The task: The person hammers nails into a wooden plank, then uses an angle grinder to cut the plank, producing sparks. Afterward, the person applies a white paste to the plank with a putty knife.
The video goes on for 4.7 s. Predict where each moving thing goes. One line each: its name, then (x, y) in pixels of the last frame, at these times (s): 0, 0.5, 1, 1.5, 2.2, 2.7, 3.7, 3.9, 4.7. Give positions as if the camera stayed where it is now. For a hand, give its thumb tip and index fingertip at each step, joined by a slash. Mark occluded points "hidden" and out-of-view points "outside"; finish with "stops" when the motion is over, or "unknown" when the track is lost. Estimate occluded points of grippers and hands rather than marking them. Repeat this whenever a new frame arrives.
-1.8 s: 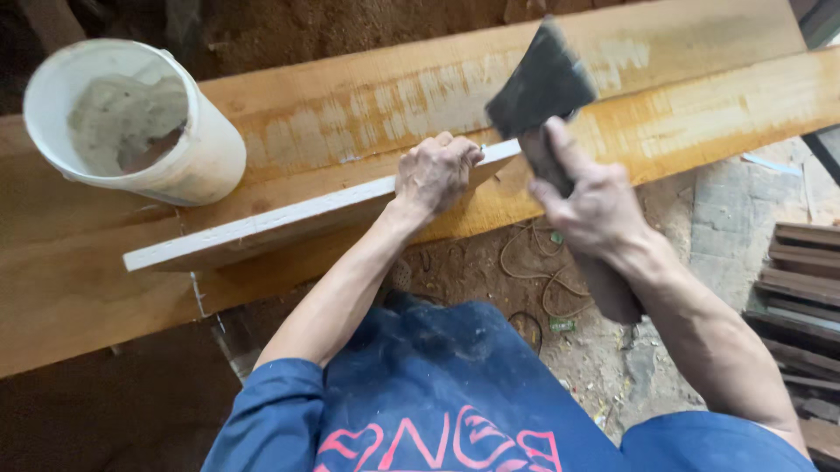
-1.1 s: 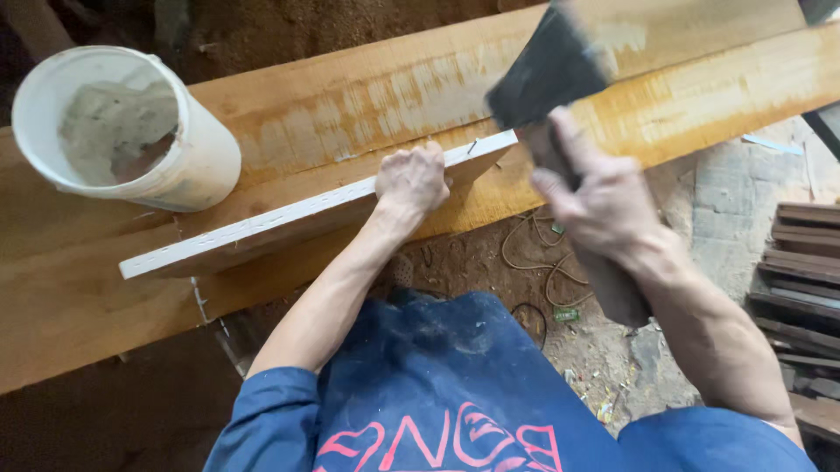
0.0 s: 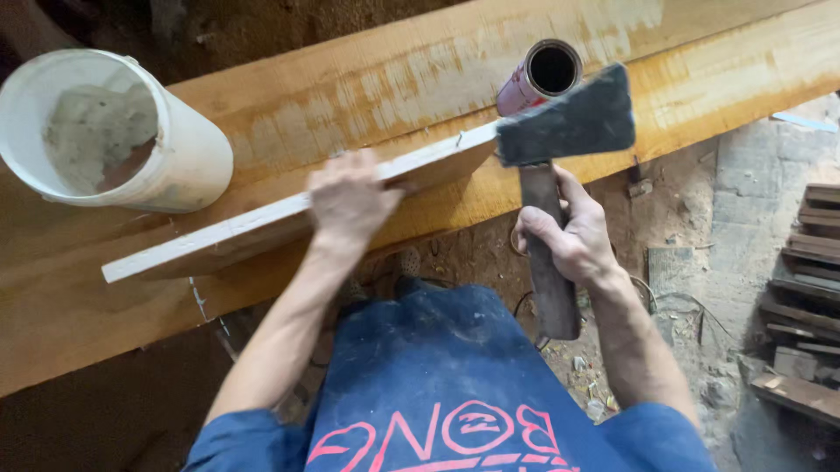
short wooden plank with white edge: (304, 215) (311, 216) (308, 224) (316, 217) (316, 217) (316, 217) (349, 185) (348, 198) (343, 191)
hatchet with wooden handle: (549, 190) (487, 218) (468, 212) (484, 209) (479, 209) (446, 197) (446, 197) (446, 197) (455, 203)
metal nail: hidden hidden hidden hidden (486, 153) (398, 195) (134, 316) (146, 301) (205, 232)
left hand: (413, 188)/(363, 176) (348, 161)/(298, 174) (326, 177)/(303, 174) (487, 201)/(453, 179) (480, 202)/(459, 181) (410, 190)/(412, 194) (147, 314)/(180, 306) (145, 315)/(168, 311) (219, 232)/(215, 222)
right hand: (524, 216)/(535, 178) (472, 230)/(475, 209) (494, 169)/(497, 171) (496, 174)/(494, 165) (493, 155)/(493, 154) (413, 203)/(412, 196) (306, 231)/(310, 181) (320, 224)/(308, 191) (454, 236)/(477, 203)

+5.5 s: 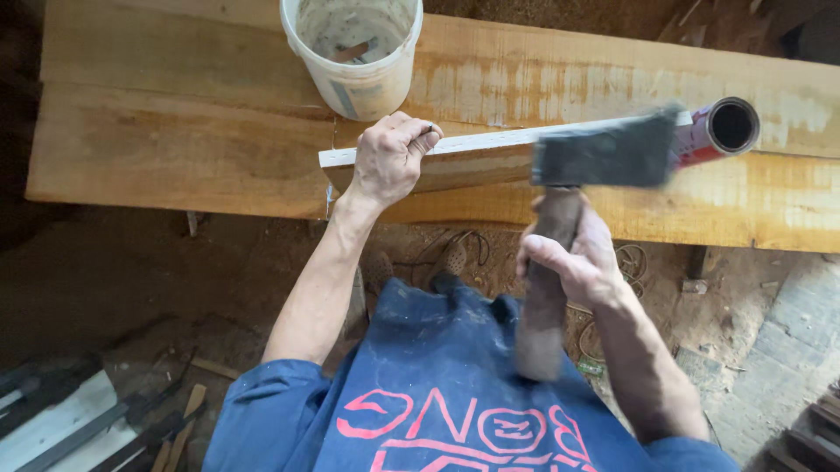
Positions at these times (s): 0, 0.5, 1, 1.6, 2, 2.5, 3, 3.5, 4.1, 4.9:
short wooden plank with white edge: (499, 155) (504, 152) (507, 149) (499, 148) (499, 151) (499, 145) (502, 152) (502, 151) (505, 149) (462, 166)
hatchet with wooden handle: (571, 210) (501, 161) (485, 160) (504, 132) (522, 119) (500, 139) (601, 79) (616, 91) (481, 152) (661, 191)
left hand: (437, 134)/(435, 130) (436, 135)/(433, 132) (437, 141)/(435, 137) (433, 171)/(435, 136) (438, 153)/(436, 136) (437, 154)/(436, 138) (438, 152)/(437, 141) (434, 153)/(424, 92) (432, 153)/(417, 82) (473, 180)/(472, 121)
right hand: (528, 241)/(544, 198) (476, 181)/(490, 145) (477, 169)/(479, 148) (493, 158)/(497, 128) (486, 145)/(499, 115) (479, 143)/(476, 135) (523, 113)/(547, 98) (545, 112)/(567, 101) (466, 166)/(473, 139) (613, 190)/(627, 179)

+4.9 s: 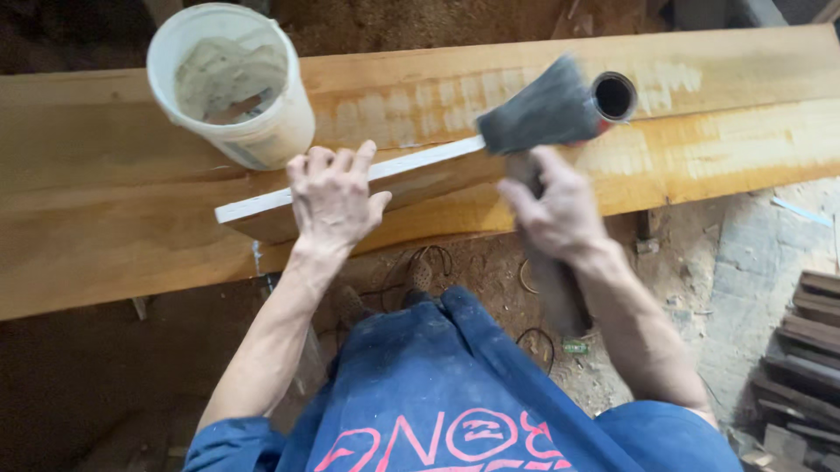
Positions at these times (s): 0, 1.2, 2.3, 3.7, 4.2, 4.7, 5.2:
short wooden plank with white edge: (387, 186) (425, 192) (438, 237) hidden hidden hidden (411, 197)
hatchet with wooden handle: (538, 170) (578, 212) hidden hidden hidden hidden (556, 217)
teal angle grinder: hidden hidden hidden (493, 370) (492, 363) (506, 384) (593, 379)
left hand: (386, 201)/(366, 147) (421, 167)/(385, 151) (430, 194)/(415, 167) (462, 399)/(465, 384) (447, 386)/(439, 377) (462, 377)/(451, 372) (583, 397)/(580, 381)
right hand: (501, 179)/(511, 166) (533, 222)/(538, 219) outside (464, 410)/(460, 408) (470, 351)/(470, 370) (488, 385)/(479, 387) (560, 404)/(572, 367)

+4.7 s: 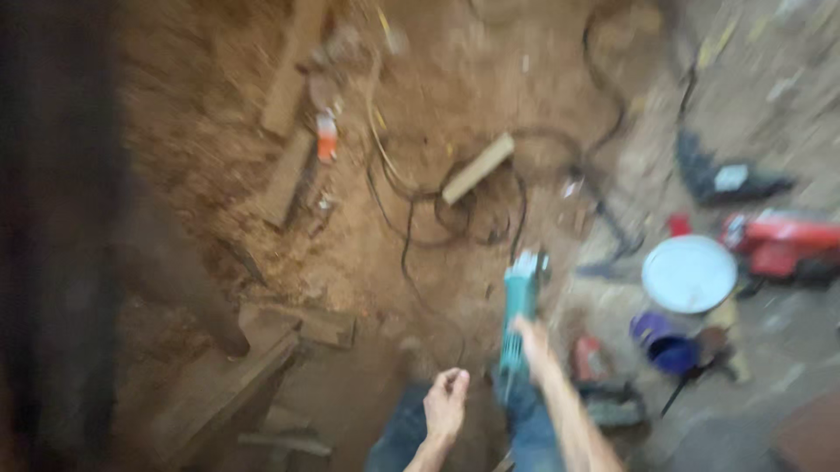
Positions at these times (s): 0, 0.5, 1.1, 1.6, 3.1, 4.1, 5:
teal angle grinder: (521, 315) outside hidden hidden outside hidden outside
left hand: (465, 376)/(456, 372) outside unknown
right hand: (514, 323)/(510, 333) outside unknown

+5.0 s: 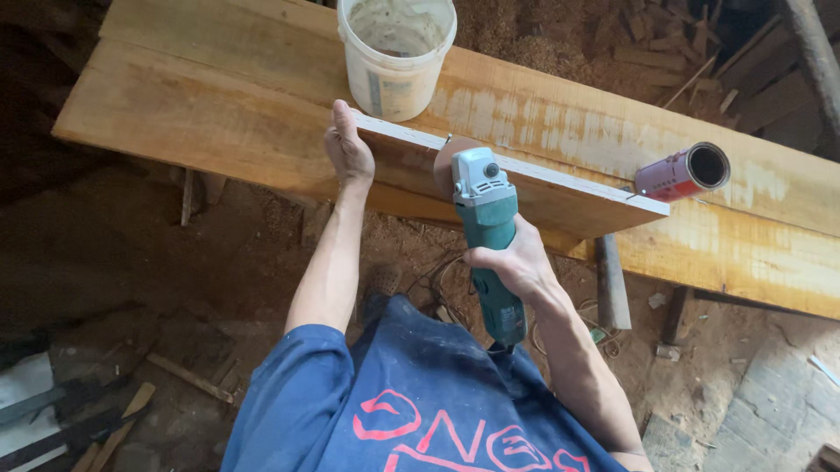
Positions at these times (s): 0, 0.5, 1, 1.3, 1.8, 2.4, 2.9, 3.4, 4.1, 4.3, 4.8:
teal angle grinder: (488, 233) (480, 234) (480, 233) (478, 233) (477, 232) (474, 232) (492, 227) (492, 228) (588, 244) (638, 272) (672, 324)
left hand: (336, 106)/(365, 122) (340, 107)/(367, 121) (331, 110)/(362, 118) (331, 110)/(362, 118) (334, 109)/(365, 122) (337, 111)/(365, 124) (339, 115)/(367, 124) (341, 115)/(368, 124) (366, 110)/(375, 96) (399, 110)/(396, 72) (573, 206)/(580, 172)
right hand: (468, 255)/(479, 224) (461, 260)/(469, 224) (462, 262)/(469, 225) (461, 261)/(468, 223) (460, 259)/(468, 221) (458, 261)/(466, 222) (470, 249)/(481, 215) (471, 251)/(485, 215) (560, 257)/(577, 233) (608, 284)/(626, 260) (645, 328)/(662, 312)

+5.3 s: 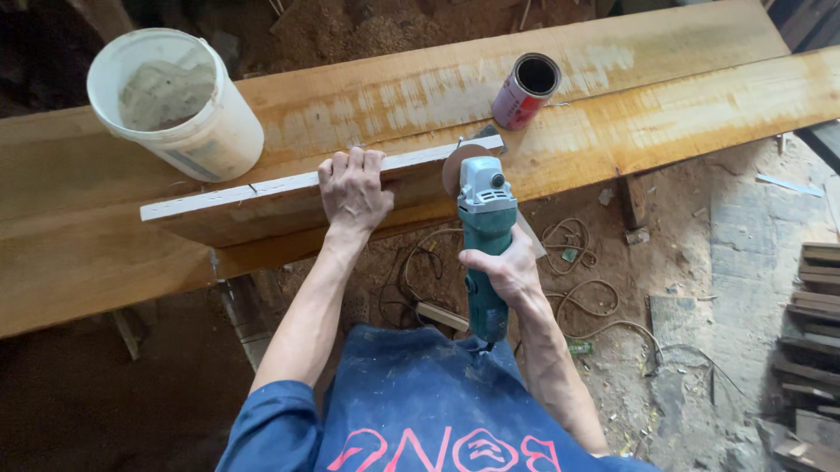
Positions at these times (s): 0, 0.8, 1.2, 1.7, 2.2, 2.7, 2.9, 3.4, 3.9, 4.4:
short wooden plank with white edge: (328, 197) (328, 197) (328, 199) (326, 199) (326, 202) (324, 202) (321, 202) (317, 204) stops
teal angle grinder: (486, 236) (479, 234) (473, 235) (468, 229) (466, 230) (471, 233) (472, 233) (497, 231) (479, 229) (488, 229)

